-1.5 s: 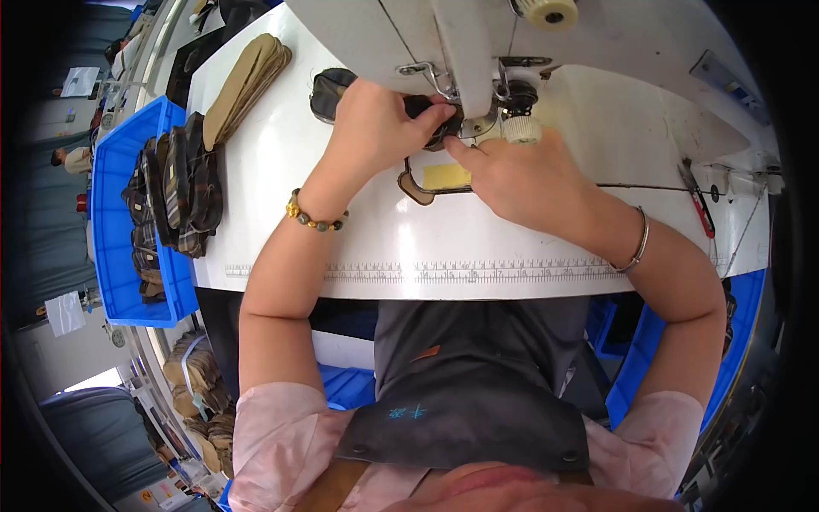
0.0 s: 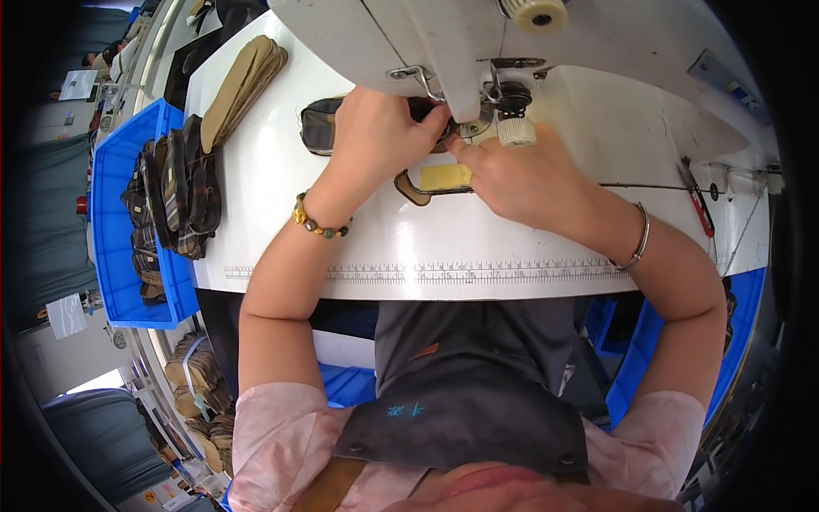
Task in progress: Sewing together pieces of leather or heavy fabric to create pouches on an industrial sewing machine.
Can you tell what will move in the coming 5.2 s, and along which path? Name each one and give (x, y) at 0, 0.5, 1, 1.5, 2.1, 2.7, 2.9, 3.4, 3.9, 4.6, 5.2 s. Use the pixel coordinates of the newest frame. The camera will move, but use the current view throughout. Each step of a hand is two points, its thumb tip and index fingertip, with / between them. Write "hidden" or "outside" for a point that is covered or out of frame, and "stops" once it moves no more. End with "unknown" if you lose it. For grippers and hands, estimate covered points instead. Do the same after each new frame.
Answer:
dark plaid fabric pouch piece: (380, 124) (378, 129) (381, 131) (378, 131) (379, 132) (379, 129) (378, 124) (378, 132) (378, 133) (380, 134) (371, 141)
left hand: (439, 115)/(427, 102) (438, 110)/(430, 99) (438, 142)/(431, 112) (407, 140)/(434, 126) (417, 128)/(436, 118) (430, 141)/(432, 126) (437, 134)/(428, 124) (424, 142)/(440, 121) (430, 135)/(442, 122) (429, 149)/(449, 128) (425, 153)/(443, 137)
right hand: (482, 170)/(473, 156) (481, 167)/(468, 149) (482, 163)/(466, 144) (503, 144)/(510, 149) (485, 126)/(471, 112) (494, 165)/(478, 150) (490, 166)/(464, 143) (485, 173)/(467, 152) (482, 171)/(465, 149) (486, 178)/(479, 166) (485, 176)/(468, 163)

